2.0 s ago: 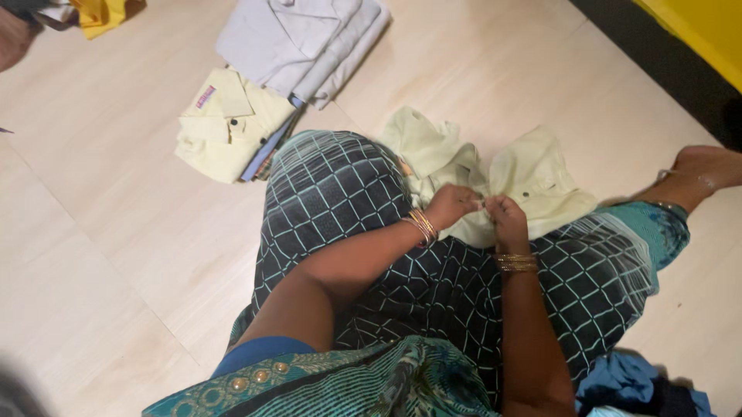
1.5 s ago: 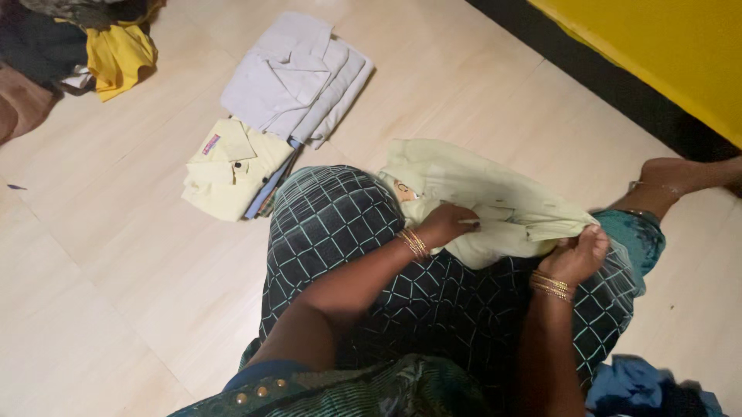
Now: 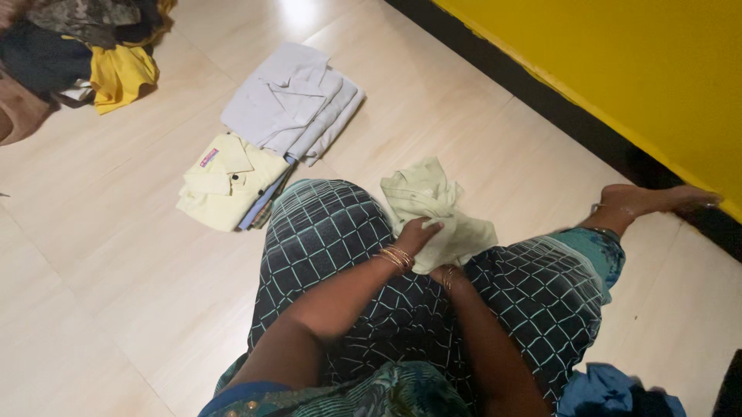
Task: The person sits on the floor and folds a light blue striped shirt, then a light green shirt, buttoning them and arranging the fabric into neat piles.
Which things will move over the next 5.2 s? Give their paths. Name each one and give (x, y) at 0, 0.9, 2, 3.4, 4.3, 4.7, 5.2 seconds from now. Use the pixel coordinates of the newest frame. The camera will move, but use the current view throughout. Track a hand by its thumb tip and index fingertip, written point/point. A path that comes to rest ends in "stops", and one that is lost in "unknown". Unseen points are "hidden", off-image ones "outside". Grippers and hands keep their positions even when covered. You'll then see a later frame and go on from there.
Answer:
light green shirt: (438, 218) (437, 213) (444, 218) (440, 221) (458, 228) (447, 223) (436, 217)
left hand: (439, 222)/(435, 221) (440, 242)/(439, 233) (449, 260)/(448, 253) (443, 248)/(442, 240) (436, 231)/(437, 231) (456, 281)/(460, 259) (422, 217)/(423, 217)
right hand: (409, 252)/(413, 239) (463, 249)/(470, 239) (471, 256)/(470, 240) (447, 251)/(449, 249) (538, 253)/(538, 255) (466, 251)/(470, 248) (453, 245)/(465, 228)

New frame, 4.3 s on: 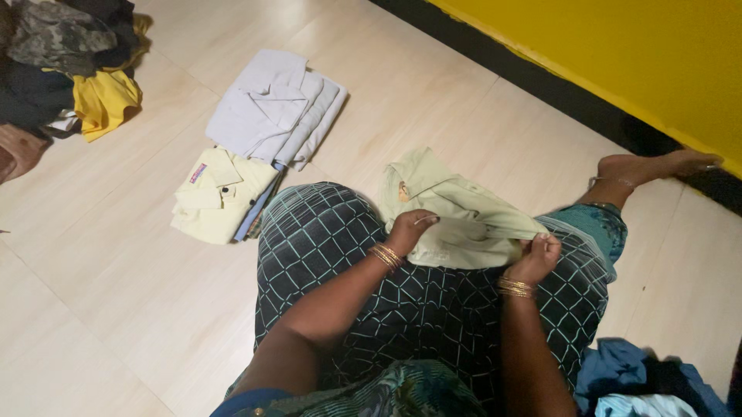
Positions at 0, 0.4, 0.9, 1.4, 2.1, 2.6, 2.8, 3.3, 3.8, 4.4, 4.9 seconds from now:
light green shirt: (458, 214) (446, 210) (435, 205) (439, 219) (442, 219) (440, 215) (440, 215) (440, 214) (437, 215) (436, 216) (453, 226)
left hand: (437, 219)/(438, 219) (461, 267)/(462, 245) (421, 207)/(422, 207) (389, 192)/(405, 206) (403, 198)/(400, 225) (436, 243)/(439, 237) (435, 245)/(440, 242) (432, 244)/(437, 244) (447, 245)/(441, 247) (445, 247)/(442, 247) (448, 267)/(445, 261)
right hand: (540, 233)/(540, 235) (467, 237)/(471, 233) (454, 232)/(465, 214) (521, 245)/(514, 241) (511, 234)/(512, 233) (463, 237)/(470, 223) (451, 236)/(456, 225) (450, 241)/(452, 240) (456, 243)/(453, 240) (453, 242)/(454, 242) (585, 248)/(585, 245)

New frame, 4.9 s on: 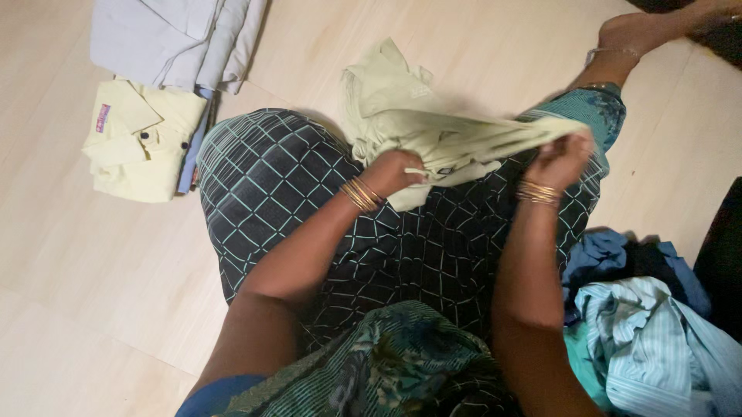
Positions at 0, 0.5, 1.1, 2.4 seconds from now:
light green shirt: (427, 130) (431, 115) (419, 114) (476, 136)
left hand: (424, 182)/(421, 174) (255, 70)/(256, 71) (428, 159)/(433, 162) (374, 106)/(382, 113)
right hand: (576, 133)/(577, 129) (666, 171)/(662, 163) (430, 139)/(445, 118) (564, 170)/(548, 154)

